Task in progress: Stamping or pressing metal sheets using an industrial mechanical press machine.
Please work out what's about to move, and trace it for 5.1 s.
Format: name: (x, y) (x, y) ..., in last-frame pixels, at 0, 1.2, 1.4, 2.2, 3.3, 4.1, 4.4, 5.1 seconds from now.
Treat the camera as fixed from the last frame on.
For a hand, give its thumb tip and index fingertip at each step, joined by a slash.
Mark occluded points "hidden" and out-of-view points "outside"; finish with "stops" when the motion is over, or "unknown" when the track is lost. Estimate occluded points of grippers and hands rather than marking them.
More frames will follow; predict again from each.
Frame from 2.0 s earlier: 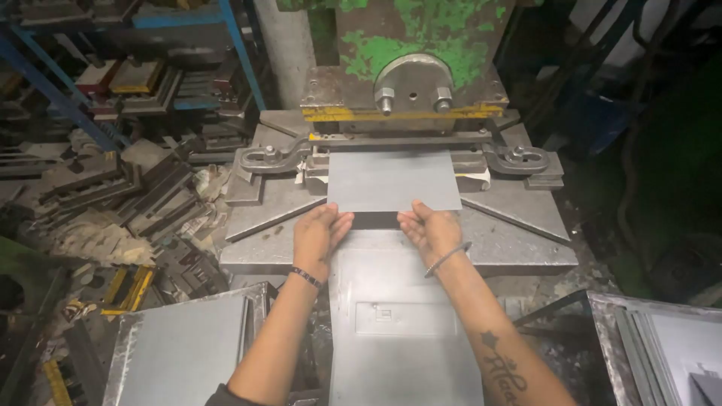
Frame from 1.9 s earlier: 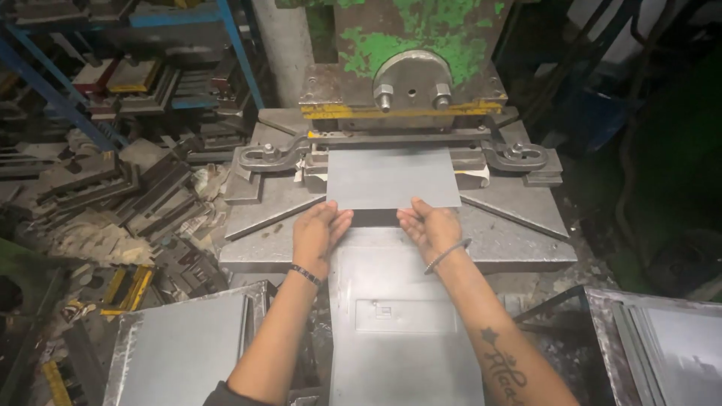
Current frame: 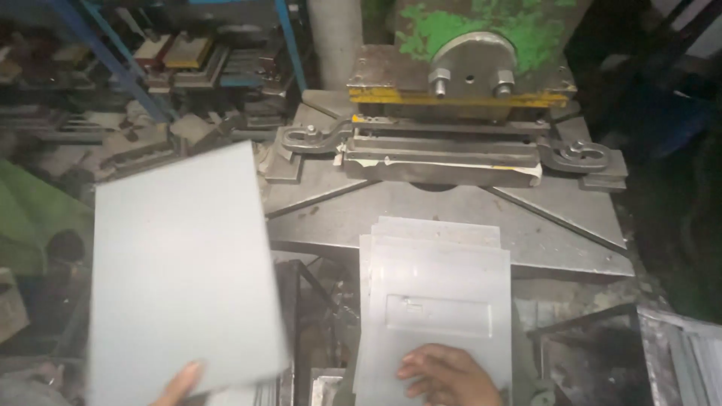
grey metal sheet: (183, 282) (439, 165) (437, 163) (444, 178) outside stops
grey metal sheet: hidden (226, 326) (226, 326) (226, 326) (226, 326) hidden hidden (457, 216)
left hand: (190, 380)/(191, 365) (380, 195)/(385, 194) (378, 192)/(385, 192) (379, 214)/(376, 212) (275, 257)/(253, 244) unknown
right hand: (418, 358)/(408, 363) (468, 184)/(469, 184) (467, 183)/(468, 185) (469, 230)/(461, 230) (420, 382)/(428, 332) (422, 376)/(427, 340) (410, 379)/(409, 357) (484, 289)/(475, 280)

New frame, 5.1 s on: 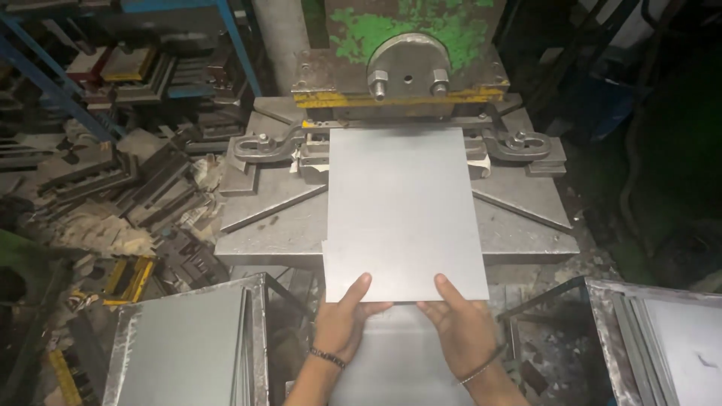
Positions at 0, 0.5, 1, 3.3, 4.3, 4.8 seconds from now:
grey metal sheet: (404, 212) (405, 180) (390, 158) (695, 345) stops
grey metal sheet: (183, 350) (183, 350) (183, 350) hidden (398, 163) (395, 157)
left hand: (365, 276)/(370, 268) (361, 221)/(368, 224) (338, 189)/(349, 194) unknown
right hand: (443, 278)/(436, 270) (445, 219)/(442, 216) (420, 178)/(420, 174) (395, 358)/(393, 322) (422, 185)/(423, 184) (420, 183)/(415, 186)

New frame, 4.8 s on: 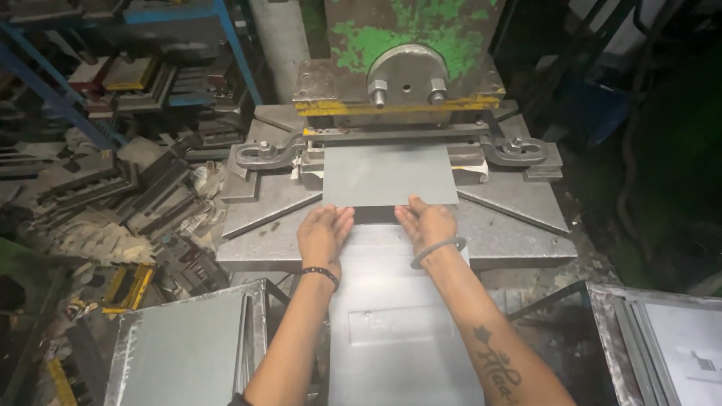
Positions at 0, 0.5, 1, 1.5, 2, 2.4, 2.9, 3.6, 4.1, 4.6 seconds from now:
grey metal sheet: (389, 175) (387, 177) (387, 174) (393, 182) (432, 260) (442, 278) (409, 272) (679, 335) stops
left hand: (330, 210)/(337, 207) (329, 210)/(335, 208) (327, 206)/(333, 204) (334, 218)/(334, 215) (351, 342)/(347, 326) (386, 334)/(360, 288) (413, 321)/(403, 275) (408, 317)/(403, 293) (394, 325)/(388, 300) (379, 325)/(372, 304)
right hand: (415, 198)/(410, 200) (413, 197)/(410, 202) (413, 196)/(410, 199) (412, 212)/(409, 215) (465, 343)/(462, 330) (479, 374)/(481, 353) (447, 368)/(446, 343) (457, 362)/(456, 341) (445, 154)/(446, 143) (436, 139)/(440, 129)

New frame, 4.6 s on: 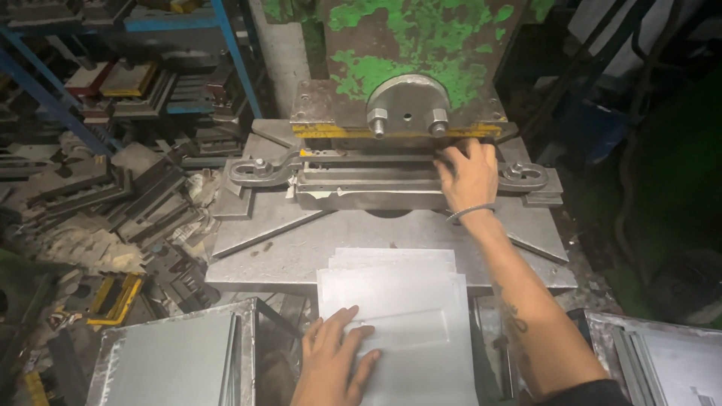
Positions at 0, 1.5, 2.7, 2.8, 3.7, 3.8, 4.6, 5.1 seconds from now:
small metal piece: hidden (411, 252) (405, 263) (406, 266) (411, 273) (412, 275) (418, 290) (419, 283)
left hand: (374, 355)/(367, 332) (405, 268)/(404, 245) (401, 270)/(397, 266) (402, 272)/(399, 268) (402, 276)/(408, 268) (401, 278)/(408, 268) (404, 286)/(404, 270) (406, 293)/(407, 267)
right hand: (438, 163)/(443, 153) (431, 252)/(424, 249) (419, 271)/(413, 263) (417, 272)/(412, 265) (545, 315)/(553, 312) (536, 320)/(551, 302) (425, 304)/(420, 282) (432, 293)/(430, 284)

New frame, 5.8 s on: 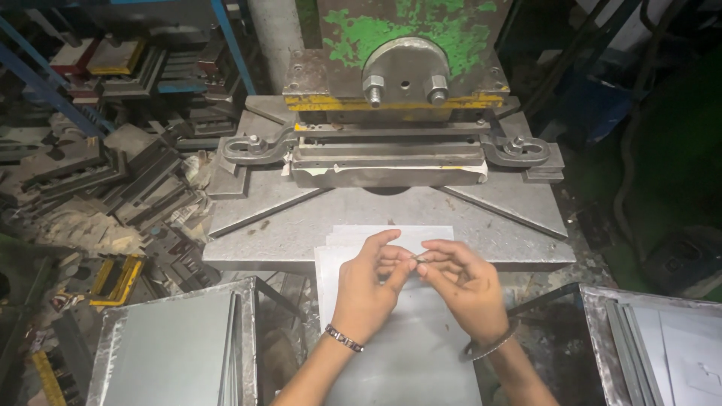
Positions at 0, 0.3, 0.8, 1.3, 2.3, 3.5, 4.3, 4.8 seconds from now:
grey metal sheet: (171, 353) (171, 353) (171, 353) (171, 353) (171, 353) (171, 353) (305, 282) (394, 236)
small metal piece: (415, 258) (414, 256) (431, 147) hidden hidden hidden hidden hidden
left hand: (412, 263)/(399, 233) (406, 259)/(400, 234) (402, 262)/(377, 213) (385, 281)/(364, 238) (390, 286)/(372, 246) (218, 344)/(201, 329) unknown
right hand: (425, 271)/(427, 247) (421, 263)/(419, 252) (441, 160)/(441, 153) (447, 140)/(443, 127) (446, 135)/(443, 125) (451, 229)/(449, 220) (404, 343)/(396, 343) (428, 308)/(425, 295)

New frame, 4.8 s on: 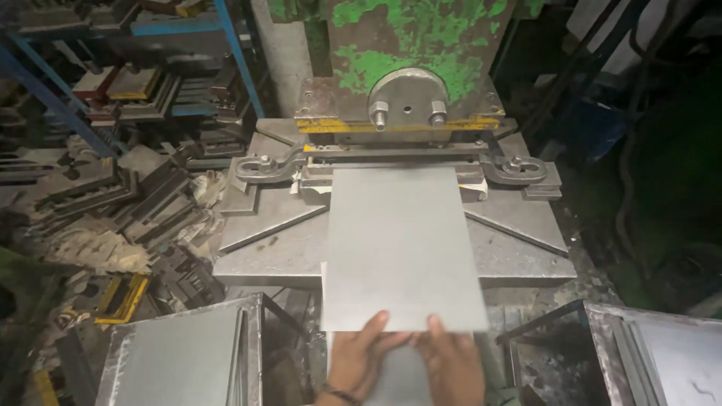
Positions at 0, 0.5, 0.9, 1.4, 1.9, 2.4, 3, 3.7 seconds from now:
grey metal sheet: (400, 248) (408, 194) (390, 192) (389, 191) (389, 189) (397, 213) (402, 273) (399, 278)
left hand: (377, 316)/(375, 298) (362, 223)/(368, 229) (334, 217)/(338, 219) (334, 214)/(340, 219) (334, 212)/(338, 213) (338, 251)/(340, 238) (374, 308)/(363, 269) (437, 316)/(438, 277)
right hand: (433, 323)/(429, 311) (437, 220)/(435, 219) (416, 213)/(416, 215) (416, 211)/(414, 217) (416, 208)/(414, 213) (422, 249)/(414, 251) (440, 360)/(434, 348) (442, 374)/(440, 355)

